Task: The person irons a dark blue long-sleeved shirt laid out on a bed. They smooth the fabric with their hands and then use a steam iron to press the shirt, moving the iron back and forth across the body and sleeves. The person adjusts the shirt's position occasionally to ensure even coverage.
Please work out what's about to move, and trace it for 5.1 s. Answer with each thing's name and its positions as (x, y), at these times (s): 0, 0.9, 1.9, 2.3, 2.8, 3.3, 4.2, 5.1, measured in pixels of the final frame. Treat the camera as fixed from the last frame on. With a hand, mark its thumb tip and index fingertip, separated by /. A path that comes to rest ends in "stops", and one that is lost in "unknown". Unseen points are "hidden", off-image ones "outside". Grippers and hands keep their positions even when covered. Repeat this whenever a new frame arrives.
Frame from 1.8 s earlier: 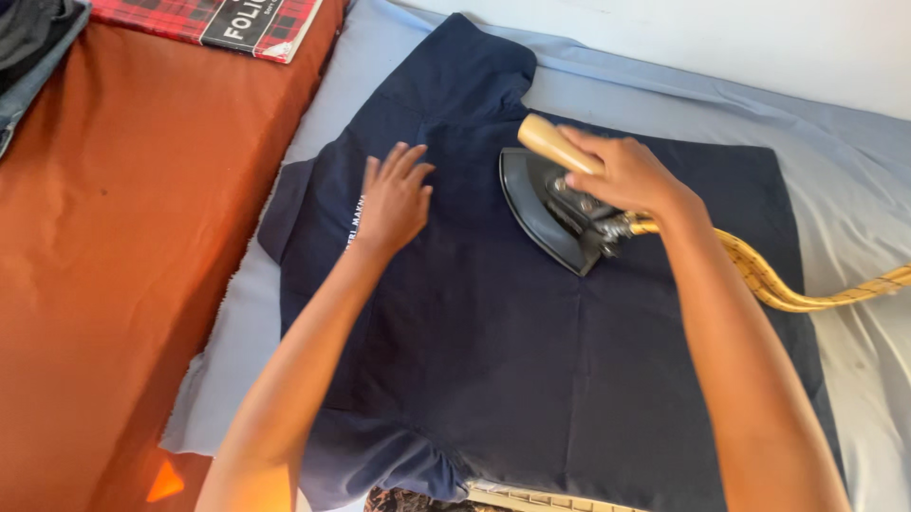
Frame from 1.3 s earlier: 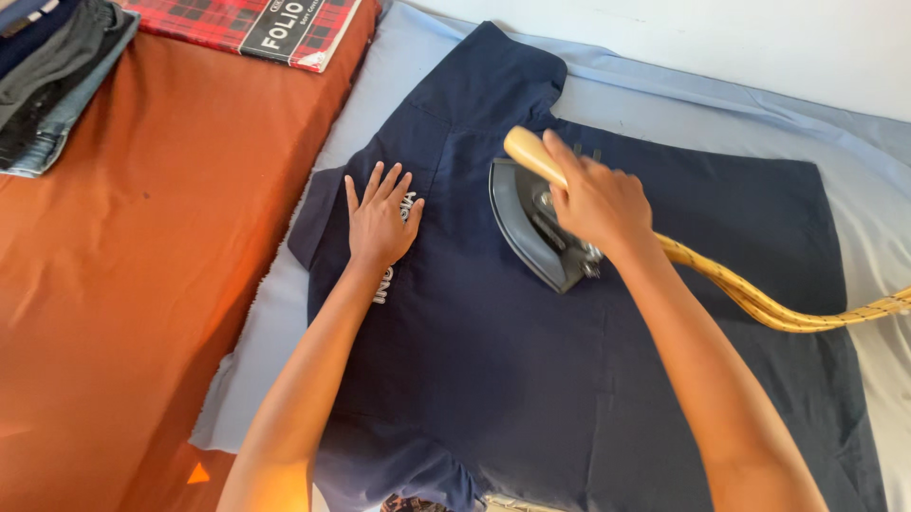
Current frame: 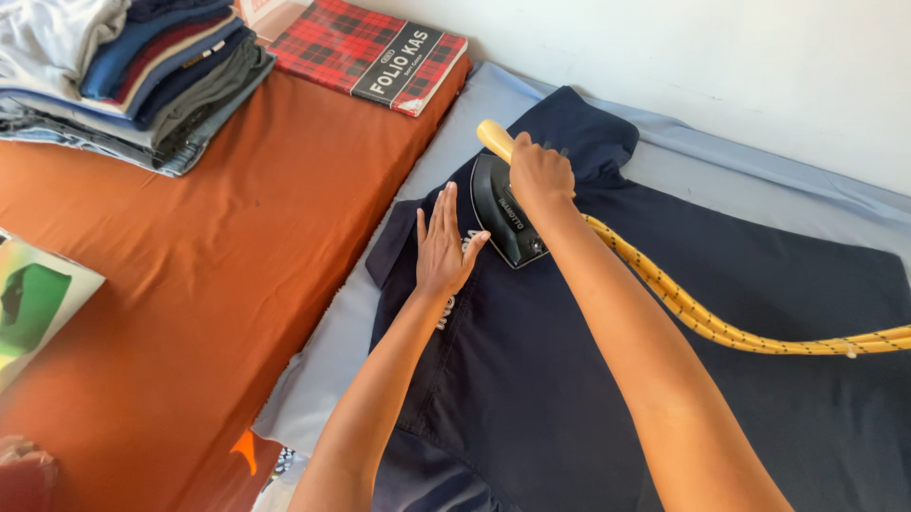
black steam iron with wooden handle: (508, 203) (563, 249) (557, 309) (553, 395) (633, 425) (728, 314) (730, 290) (694, 271)
left hand: (488, 232)/(449, 186) (487, 230)/(479, 211) (471, 241)/(481, 220) (492, 241)/(489, 224) (537, 284)/(521, 243) (569, 260)/(547, 224) (630, 282)/(612, 233) (588, 266)/(601, 233)
right hand: (520, 163)/(524, 155) (590, 209)/(599, 201) (581, 275)/(580, 261) (577, 371)/(563, 343) (669, 397)/(681, 391) (756, 300)/(776, 274) (744, 259)/(768, 206) (721, 257)/(733, 215)

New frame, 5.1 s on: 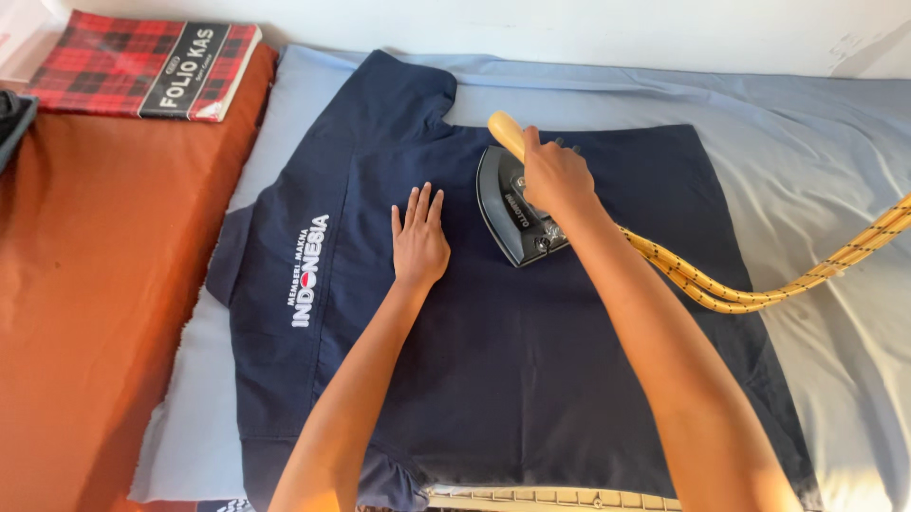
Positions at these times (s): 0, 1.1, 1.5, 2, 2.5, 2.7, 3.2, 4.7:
black steam iron with wooden handle: (521, 201) (488, 224) (465, 190) (449, 213) (437, 215) (431, 216) (437, 208) (604, 210)
left hand: (434, 225)/(437, 191) (428, 211)/(397, 175) (434, 212)/(395, 178) (420, 205)/(374, 183) (365, 212)/(357, 179) (344, 220)/(329, 183) (344, 221)/(339, 189) (526, 214)/(516, 180)
right hand: (537, 181)/(535, 140) (498, 199)/(483, 174) (478, 156)/(474, 135) (445, 184)/(433, 163) (444, 191)/(422, 158) (437, 185)/(426, 159) (446, 180)/(438, 152) (615, 181)/(609, 140)

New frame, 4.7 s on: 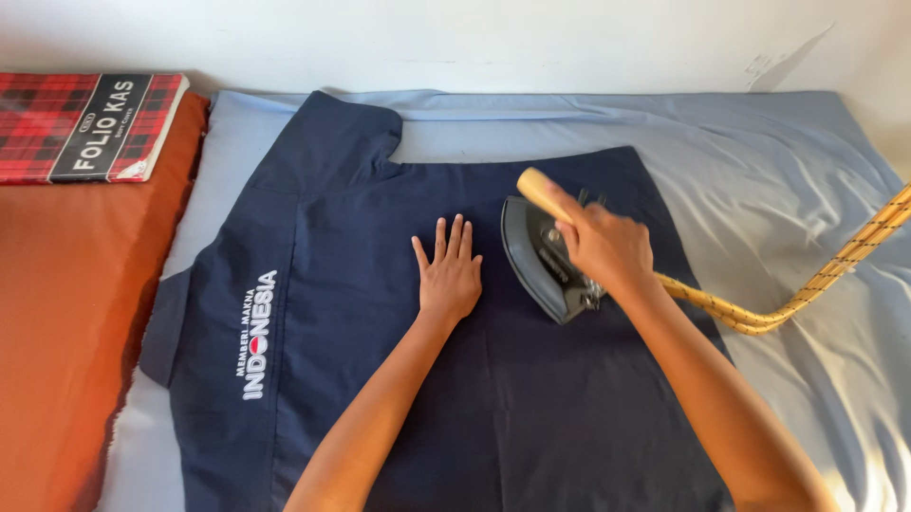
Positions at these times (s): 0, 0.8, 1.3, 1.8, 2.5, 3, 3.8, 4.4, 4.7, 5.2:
black steam iron with wooden handle: (552, 253) (539, 285) (602, 214) (641, 307) (668, 222) (641, 203) (599, 273) (582, 218) (564, 206) (550, 237)
left hand: (478, 258)/(466, 223) (485, 249)/(453, 213) (500, 265)/(488, 239) (509, 270)/(492, 231) (510, 269)/(492, 232) (509, 268)/(490, 231) (502, 264)/(484, 226) (501, 263)/(481, 225) (502, 263)/(481, 225) (471, 250)/(462, 215)
right hand: (560, 225)/(550, 185) (542, 256)/(520, 222) (608, 182)/(614, 146) (654, 283)/(652, 234) (674, 189)/(681, 151) (653, 167)/(665, 131) (607, 244)/(592, 206) (587, 186)/(587, 140) (568, 173)/(563, 133) (556, 213)/(546, 161)

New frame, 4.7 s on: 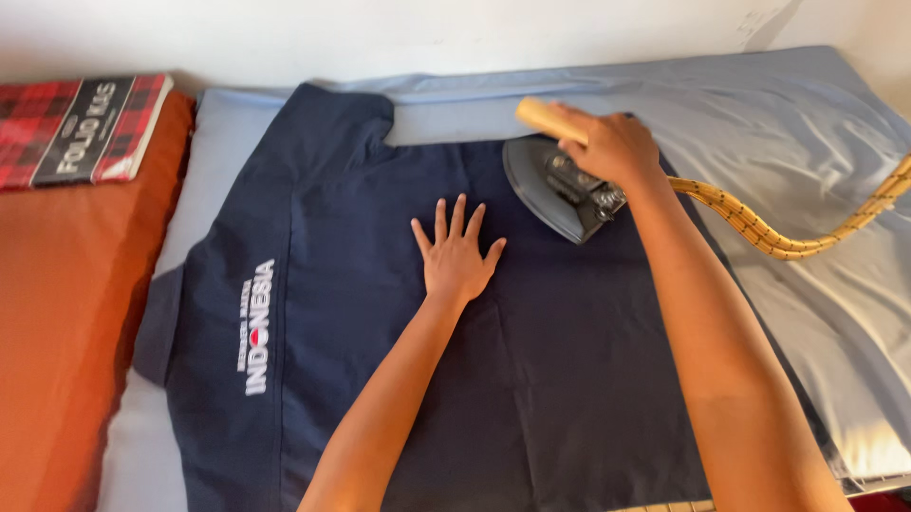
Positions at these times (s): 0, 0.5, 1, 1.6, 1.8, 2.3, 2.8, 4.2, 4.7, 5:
black steam iron with wooden handle: (562, 181) (549, 211) (536, 230) (514, 177) (507, 177) (500, 247) (470, 184) (372, 246) (358, 255) (402, 410)
left hand: (501, 241)/(478, 205) (468, 231)/(457, 196) (473, 236)/(462, 201) (423, 219)/(397, 177) (426, 217)/(400, 179) (401, 206)/(376, 184) (387, 214)/(371, 186) (256, 258)/(248, 236) (244, 250)/(240, 230) (270, 271)/(271, 252)
right hand: (565, 146)/(557, 105) (554, 185)/(541, 132) (541, 188)/(524, 141) (513, 142)/(504, 96) (501, 128)/(492, 73) (503, 219)/(474, 171) (466, 151)/(447, 102) (346, 204)/(370, 186) (331, 221)/(338, 206) (386, 400)/(373, 362)

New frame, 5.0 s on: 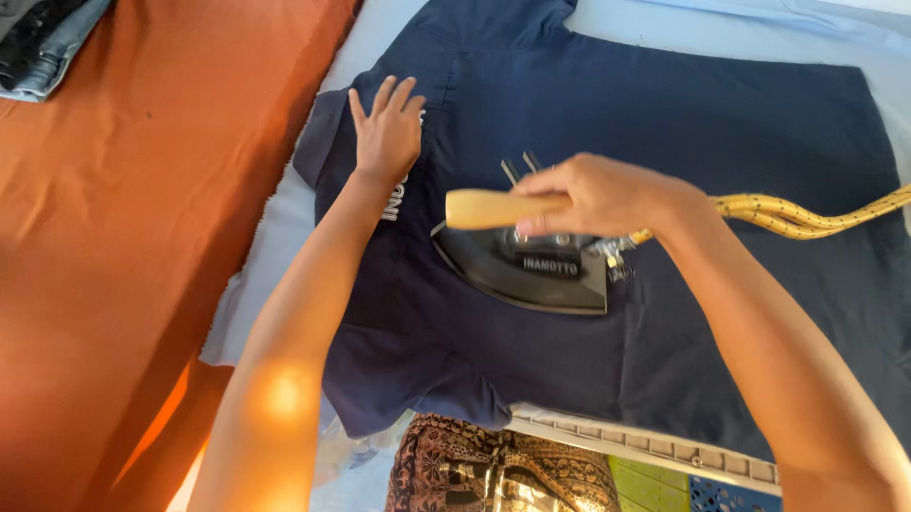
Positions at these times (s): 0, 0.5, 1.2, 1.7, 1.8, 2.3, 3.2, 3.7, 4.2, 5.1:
black steam iron with wooden handle: (528, 253) (473, 245) (409, 268) (633, 272) (683, 265) (722, 316) (894, 314) (884, 295) (843, 266) (793, 204)
left hand: (415, 114)/(419, 97) (357, 138)/(367, 120) (321, 119)/(328, 111) (430, 164)/(382, 127) (448, 179)/(430, 125) (580, 180)/(558, 138) (576, 195)/(546, 150) (669, 203)/(652, 136) (669, 189)/(677, 142) (652, 165)/(645, 122)
right hand: (521, 236)/(509, 207) (455, 222)/(452, 193) (382, 254)/(376, 221) (643, 244)/(663, 212) (693, 225)/(720, 203) (722, 304)/(735, 282) outside outside (876, 253)/(895, 197) (824, 193)/(818, 137)

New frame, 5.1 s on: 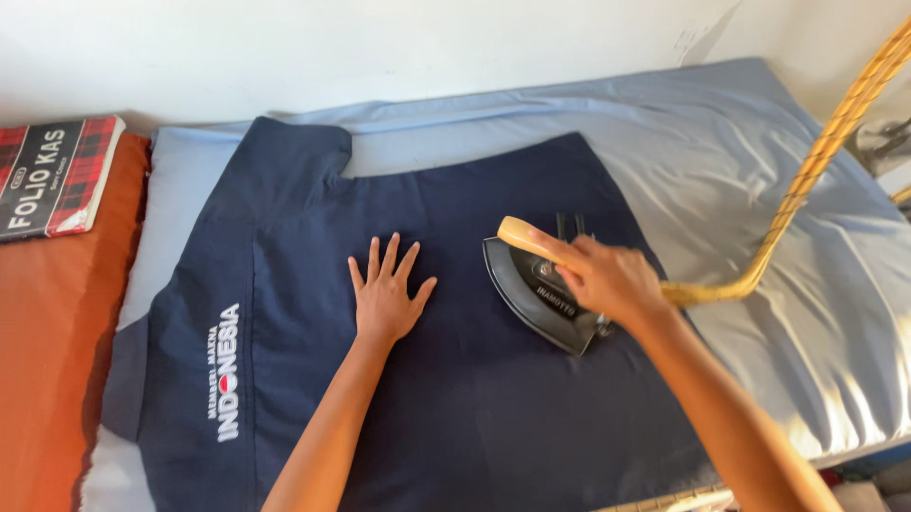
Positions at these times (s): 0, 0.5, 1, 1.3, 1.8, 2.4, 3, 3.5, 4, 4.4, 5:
black steam iron with wooden handle: (547, 287) (584, 186) (555, 223) (540, 187) (499, 249) (471, 251) (452, 215) (428, 288) (407, 239) (386, 279) (364, 301)
left hand: (434, 279)/(414, 243) (431, 278)/(414, 241) (431, 279)/(413, 241) (433, 277)/(413, 241) (429, 279)/(410, 242) (369, 268)/(354, 234) (322, 269)/(299, 234) (308, 268)/(287, 235) (307, 266)/(267, 234) (309, 265)/(268, 234) (198, 297)/(189, 268)
right hand: (565, 271)/(539, 231) (606, 158)/(611, 113) (569, 198)/(563, 158) (557, 161)/(567, 148) (493, 227)/(515, 218) (482, 235)/(483, 213) (457, 191)/(462, 169) (450, 267)/(444, 246) (414, 223)/(413, 199) (393, 249)/(400, 230) (379, 279)/(366, 262)

